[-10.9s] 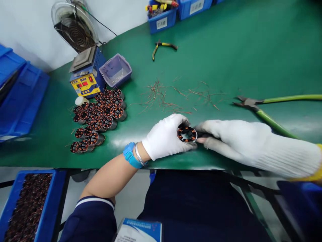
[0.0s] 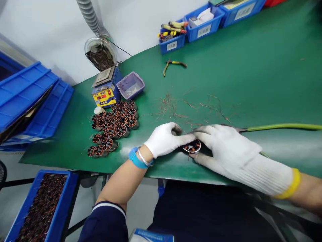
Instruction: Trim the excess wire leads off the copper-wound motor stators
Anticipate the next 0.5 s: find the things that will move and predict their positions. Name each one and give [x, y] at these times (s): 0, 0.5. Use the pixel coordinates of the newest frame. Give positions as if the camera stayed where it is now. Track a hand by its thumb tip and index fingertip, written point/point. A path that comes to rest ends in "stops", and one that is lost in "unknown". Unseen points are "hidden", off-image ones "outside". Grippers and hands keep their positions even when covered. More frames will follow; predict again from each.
left hand: [198, 138]/[182, 136] [182, 117]/[177, 125]

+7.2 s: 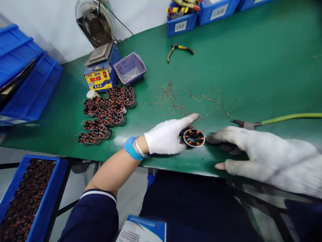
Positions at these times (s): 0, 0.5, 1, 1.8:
left hand: [188, 147]/[200, 115] [209, 150]/[196, 132] [211, 146]/[193, 132] [211, 148]/[195, 111]

